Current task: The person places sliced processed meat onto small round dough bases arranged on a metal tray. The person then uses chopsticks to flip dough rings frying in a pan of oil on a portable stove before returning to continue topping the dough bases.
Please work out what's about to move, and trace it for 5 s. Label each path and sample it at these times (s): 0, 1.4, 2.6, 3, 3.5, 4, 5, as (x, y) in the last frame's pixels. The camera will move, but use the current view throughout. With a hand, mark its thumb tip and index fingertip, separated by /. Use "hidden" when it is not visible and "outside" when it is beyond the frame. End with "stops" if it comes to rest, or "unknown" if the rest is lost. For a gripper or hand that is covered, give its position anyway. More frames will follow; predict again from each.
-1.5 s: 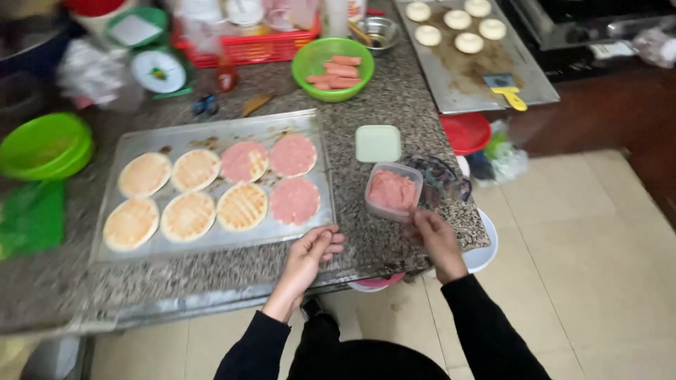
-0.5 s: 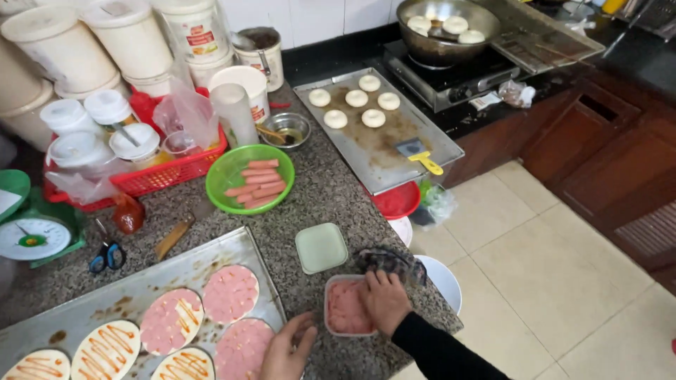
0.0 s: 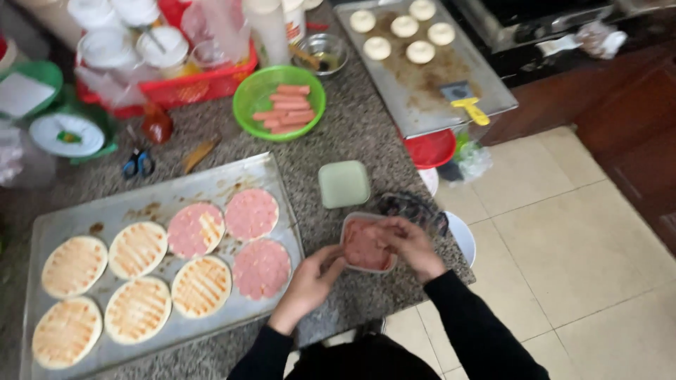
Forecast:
handful of pink sausage slices: (378, 236) (220, 292) (230, 247) (236, 240) (235, 242) (226, 243) (237, 245)
left hand: (344, 260)/(347, 248) (208, 291)/(205, 287) (190, 236)/(193, 237) (224, 227)/(218, 233) (217, 225)/(210, 231) (216, 237)/(215, 239) (212, 232)/(206, 236)
right hand: (377, 233)/(379, 226) (217, 292)/(216, 287) (223, 240)/(225, 239) (235, 235)/(238, 233) (234, 237)/(234, 238) (235, 238)/(234, 242) (237, 240)/(237, 243)

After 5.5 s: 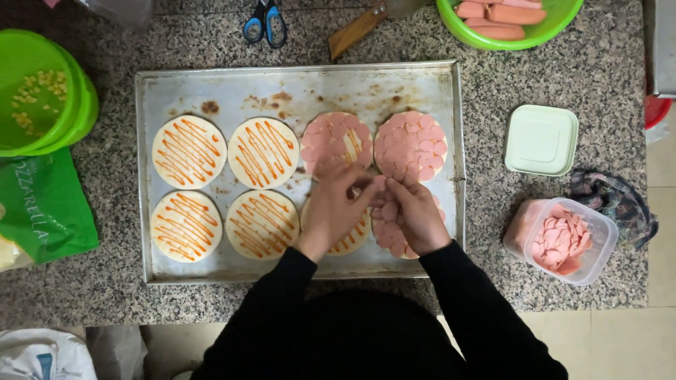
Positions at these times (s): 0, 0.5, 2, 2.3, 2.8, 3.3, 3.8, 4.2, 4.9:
left hand: (380, 190)/(376, 184) (368, 194)/(369, 189) (358, 180)/(349, 181) (350, 171)/(339, 174) (371, 187)/(367, 182) (366, 173)/(362, 169) (358, 133)/(348, 132) (351, 134)/(339, 130) (375, 186)/(369, 180)
right hand: (387, 178)/(377, 179) (375, 190)/(368, 189) (395, 183)/(386, 193) (393, 182)/(384, 190) (387, 177)/(375, 187) (377, 173)/(369, 174) (393, 171)/(387, 167) (389, 163)/(380, 166) (386, 170)/(382, 158)

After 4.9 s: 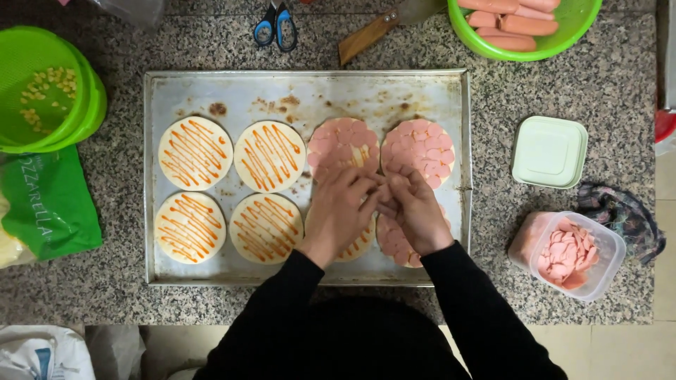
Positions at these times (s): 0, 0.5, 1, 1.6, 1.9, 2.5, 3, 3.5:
left hand: (382, 195)/(377, 189) (351, 155)/(347, 155) (357, 150)/(348, 154) (348, 172)/(346, 170) (367, 172)/(362, 172) (377, 171)/(367, 171) (370, 149)/(362, 155) (364, 143)/(355, 148)
right hand: (394, 179)/(390, 166) (402, 173)/(393, 183) (401, 175)/(394, 185) (396, 177)/(387, 180) (395, 179)/(385, 183) (383, 184)/(380, 180) stops

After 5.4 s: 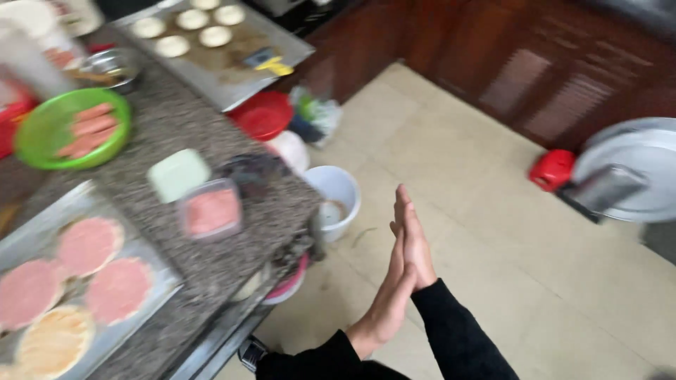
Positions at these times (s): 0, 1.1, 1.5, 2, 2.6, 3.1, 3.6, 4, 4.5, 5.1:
left hand: (409, 263)/(404, 216) (474, 50)/(475, 54) outside outside outside outside outside outside outside outside
right hand: (407, 208)/(398, 189) (479, 58)/(467, 62) outside outside outside outside outside outside outside outside

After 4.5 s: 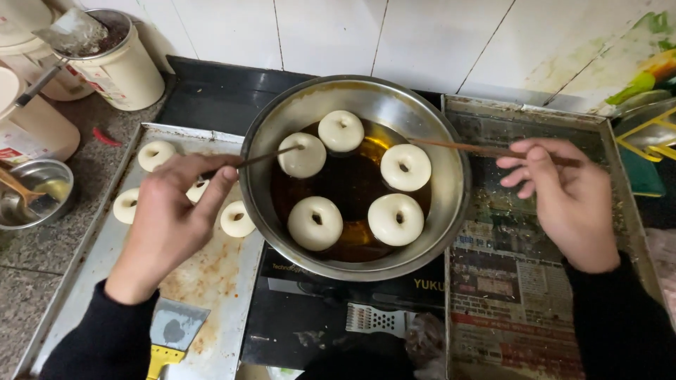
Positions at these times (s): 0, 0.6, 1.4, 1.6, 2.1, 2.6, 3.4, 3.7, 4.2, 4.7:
brown wooden chopstick: (254, 160) (260, 126) (268, 128) (274, 121) (292, 129) (275, 142) (291, 132) (299, 138) (314, 142) (318, 146)
brown wooden chopstick: (494, 152) (407, 118) (389, 130) (396, 134) (426, 137) (417, 133) (415, 142) (416, 144) (486, 145) (487, 164)
pale dough ring with one golden side: (341, 131) (341, 131) (337, 133) (344, 131) (345, 140) (347, 146) (350, 147) (340, 144) (325, 142) (325, 142)
left hand: (235, 174)/(240, 160) (254, 116)/(264, 117) (241, 114)/(256, 116) (242, 108)/(259, 106) (257, 118)/(276, 118) (261, 132)/(271, 130) (267, 121)/(285, 120) (277, 127)/(292, 126) (294, 133)/(305, 154) (298, 141)/(309, 158)
right hand: (529, 150)/(510, 148) (434, 118)/(416, 117) (413, 126)/(395, 128) (422, 120)/(401, 128) (445, 126)/(429, 133) (442, 124)/(424, 131) (445, 128)/(421, 137) (451, 129)/(425, 138) (523, 135)/(498, 143) (515, 157)/(493, 162)

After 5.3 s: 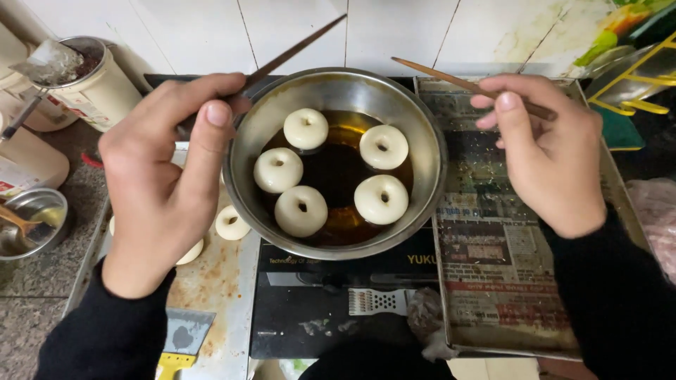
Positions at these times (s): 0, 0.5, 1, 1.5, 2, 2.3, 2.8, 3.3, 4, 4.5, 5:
brown wooden chopstick: (272, 64) (291, 155) (325, 186) (512, 305) (524, 324) (525, 333) (525, 333) hidden hidden hidden hidden
brown wooden chopstick: (473, 88) (413, 128) (447, 163) (578, 313) (535, 323) (533, 333) (533, 333) hidden hidden hidden hidden
left hand: (219, 103)/(239, 82) (292, 178)/(298, 167) (334, 243)/(335, 220) outside/(527, 370) outside/(550, 379) outside outside unknown
right hand: (502, 96)/(483, 88) (442, 136)/(420, 130) (485, 206)/(460, 184) outside/(572, 345) outside/(534, 355) outside/(563, 368) outside outside unknown

